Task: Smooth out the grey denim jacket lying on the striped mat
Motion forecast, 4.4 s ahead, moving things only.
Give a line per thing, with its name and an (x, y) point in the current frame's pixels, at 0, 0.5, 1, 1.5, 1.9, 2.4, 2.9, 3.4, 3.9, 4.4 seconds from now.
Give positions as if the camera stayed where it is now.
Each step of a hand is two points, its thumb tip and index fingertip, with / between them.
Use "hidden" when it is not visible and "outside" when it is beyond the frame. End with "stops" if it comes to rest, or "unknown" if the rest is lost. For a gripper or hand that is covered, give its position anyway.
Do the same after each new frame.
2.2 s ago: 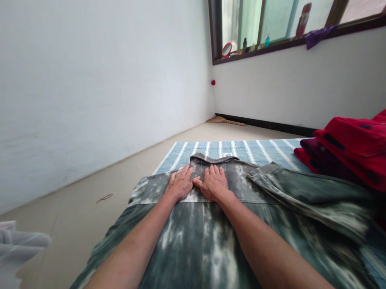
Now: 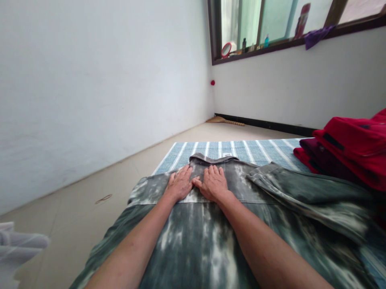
grey tie-dye denim jacket: (204, 227) (204, 227) (204, 227) (204, 227) (204, 227) (203, 228) (205, 230) (205, 235) (207, 249) (207, 258)

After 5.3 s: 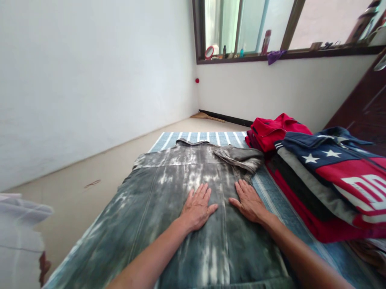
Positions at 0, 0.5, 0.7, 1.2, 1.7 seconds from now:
left hand: (217, 205)/(212, 190) (218, 206)/(212, 190) (219, 208)/(214, 193) (223, 219)/(217, 199) (224, 220)/(218, 200)
right hand: (228, 199)/(234, 184) (234, 210)/(239, 192) (237, 210)/(243, 193) (247, 231)/(252, 208) (238, 238)/(244, 213)

